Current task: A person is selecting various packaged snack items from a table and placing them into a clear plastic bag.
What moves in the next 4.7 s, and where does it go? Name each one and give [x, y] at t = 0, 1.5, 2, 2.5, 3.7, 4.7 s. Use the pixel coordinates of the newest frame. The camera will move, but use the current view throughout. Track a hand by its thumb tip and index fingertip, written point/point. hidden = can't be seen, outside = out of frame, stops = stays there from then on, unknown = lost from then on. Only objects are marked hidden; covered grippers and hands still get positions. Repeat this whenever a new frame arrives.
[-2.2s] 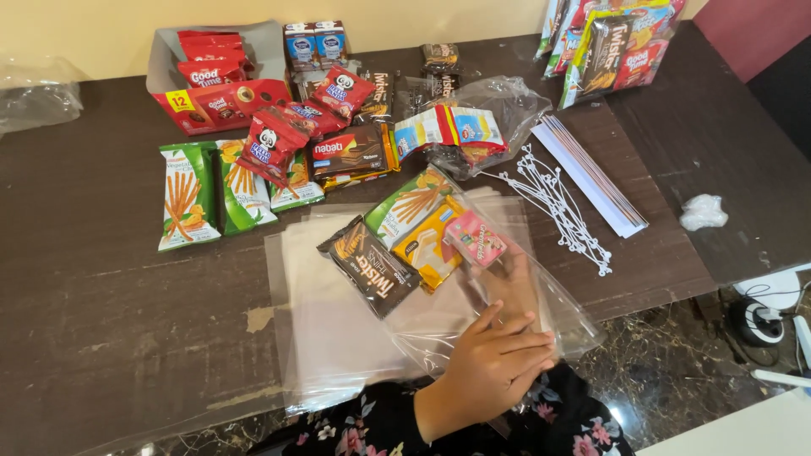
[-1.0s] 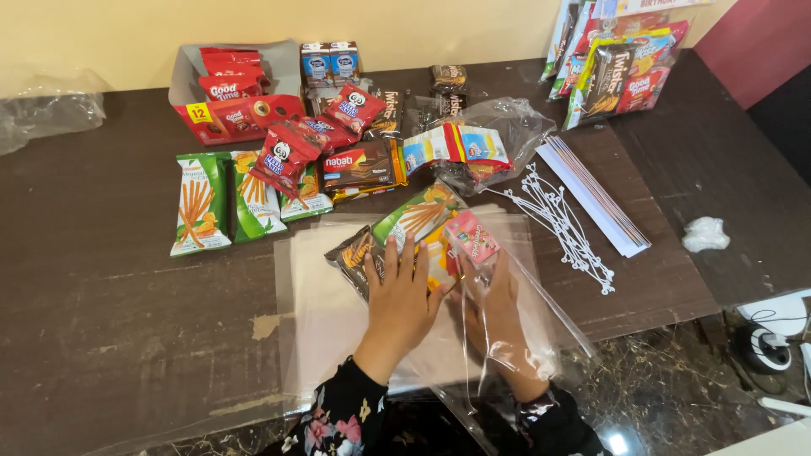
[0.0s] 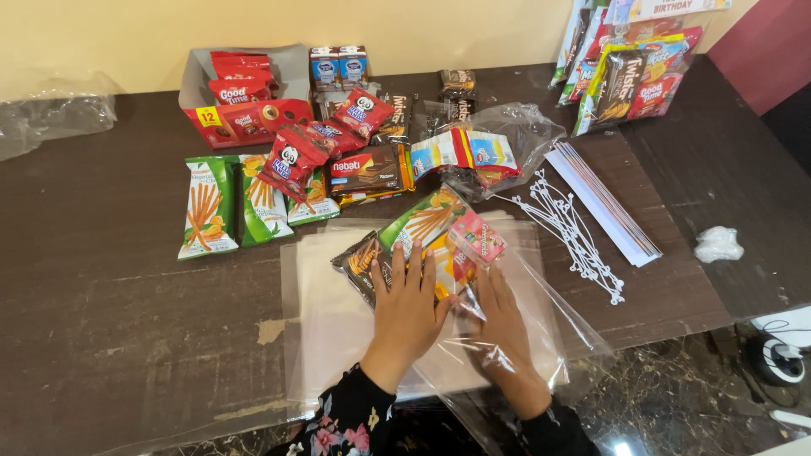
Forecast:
single red Hello Panda packet: [290, 163] [290, 163] [290, 163] [306, 181] [331, 224] [333, 238]
strip of two red Hello Panda packets: [348, 124] [348, 124] [348, 124] [338, 128] [364, 151] [404, 168]
small pink drink carton: [476, 238] [468, 223] stops
left hand: [456, 294]/[431, 253] [457, 295]/[433, 251] [329, 214]/[298, 180] [292, 136]/[290, 152] [327, 208]/[321, 210] [335, 229]/[333, 223]
right hand: [456, 310]/[480, 264] [600, 370]/[622, 343] [653, 374]/[670, 345] [714, 356]/[678, 356] [335, 204]/[341, 198] [346, 223]/[348, 212]

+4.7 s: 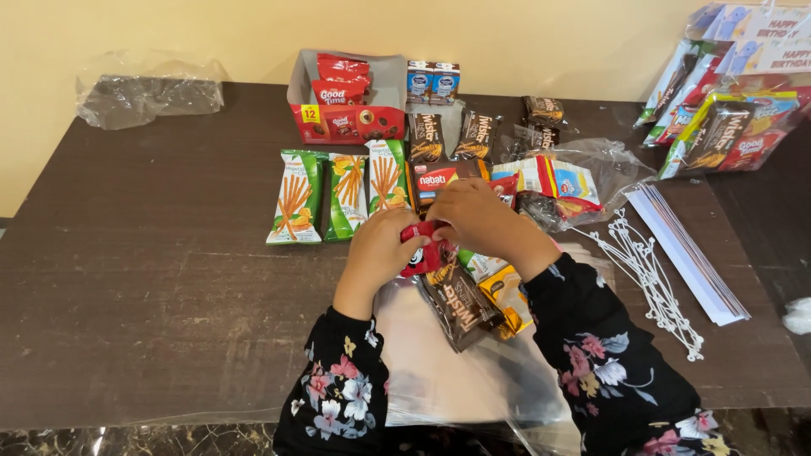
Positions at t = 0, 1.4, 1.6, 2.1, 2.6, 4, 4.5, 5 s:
single red Hello Panda packet: [422, 250] [431, 260] [432, 258] [428, 258] [430, 249] [431, 234] [437, 238] [423, 227]
strip of two red Hello Panda packets: [499, 191] [520, 201] [518, 194] [519, 194] [528, 208] [549, 219] [547, 225] [482, 210]
left hand: [423, 240]/[421, 234] [437, 252]/[436, 252] [439, 247]/[440, 248] [434, 254]/[428, 249] [433, 252]/[429, 252] [442, 228]/[443, 226] [444, 238]/[442, 233] [441, 224]/[441, 219]
right hand: [432, 236]/[434, 225] [448, 250]/[446, 240] [444, 247]/[453, 242] [450, 253]/[446, 232] [447, 248]/[450, 238] [458, 224]/[455, 216] [458, 222]/[457, 221] [455, 217]/[456, 208]

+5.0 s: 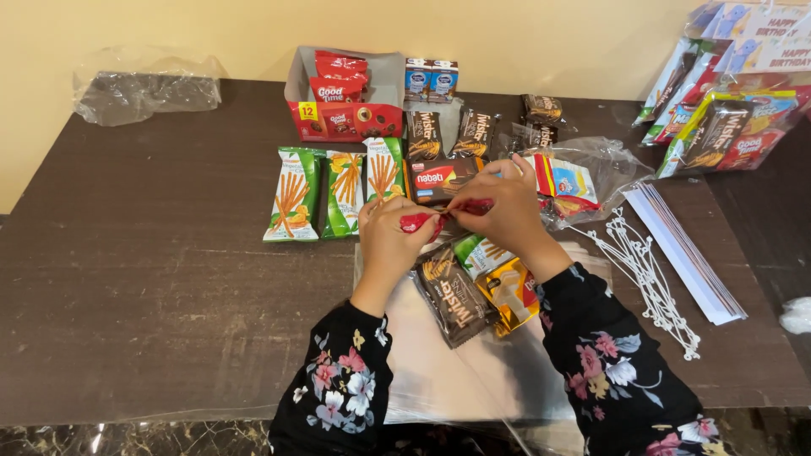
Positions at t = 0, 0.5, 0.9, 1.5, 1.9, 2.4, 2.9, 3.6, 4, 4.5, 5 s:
single red Hello Panda packet: [419, 224] [369, 205] [331, 194] [351, 191] [484, 245] [457, 231] [439, 222] [436, 221] [443, 221] stops
strip of two red Hello Panda packets: [479, 206] [520, 177] [414, 113] [403, 173] stops
small pink drink carton: [546, 245] [546, 245] [546, 245] [546, 245] [546, 245] [546, 245] [546, 245] [546, 245] [626, 264] [637, 267] [636, 264]
clear plastic bag with snacks: [518, 336] [518, 336] [518, 336] [518, 336] [518, 336] [518, 336] [518, 336] [564, 335] stops
left hand: [438, 221]/[438, 215] [357, 178]/[354, 188] [286, 182]/[314, 179] [334, 177]/[338, 174] [489, 261]/[467, 215] [456, 223]/[447, 211] [431, 213]/[414, 225] [428, 213]/[421, 209] [435, 215]/[426, 208] stops
right hand: [452, 214]/[453, 205] [494, 143]/[495, 141] [479, 130]/[471, 131] [442, 189]/[459, 164] [513, 233]/[500, 201] [730, 367]/[713, 364] [580, 388]/[582, 341] [530, 320]/[544, 284] [538, 320]/[541, 285] [507, 329]/[572, 283] [534, 311]/[551, 279]

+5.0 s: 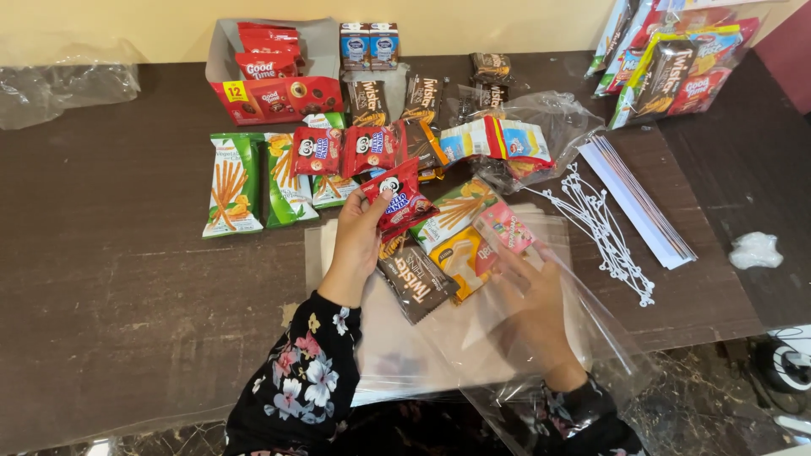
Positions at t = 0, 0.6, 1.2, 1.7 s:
small pink drink carton: [504, 231] [505, 229] [501, 225] [482, 238]
right hand: [491, 279]/[506, 244] [483, 296]/[513, 243] [492, 278]/[507, 238] [491, 281]/[487, 250]

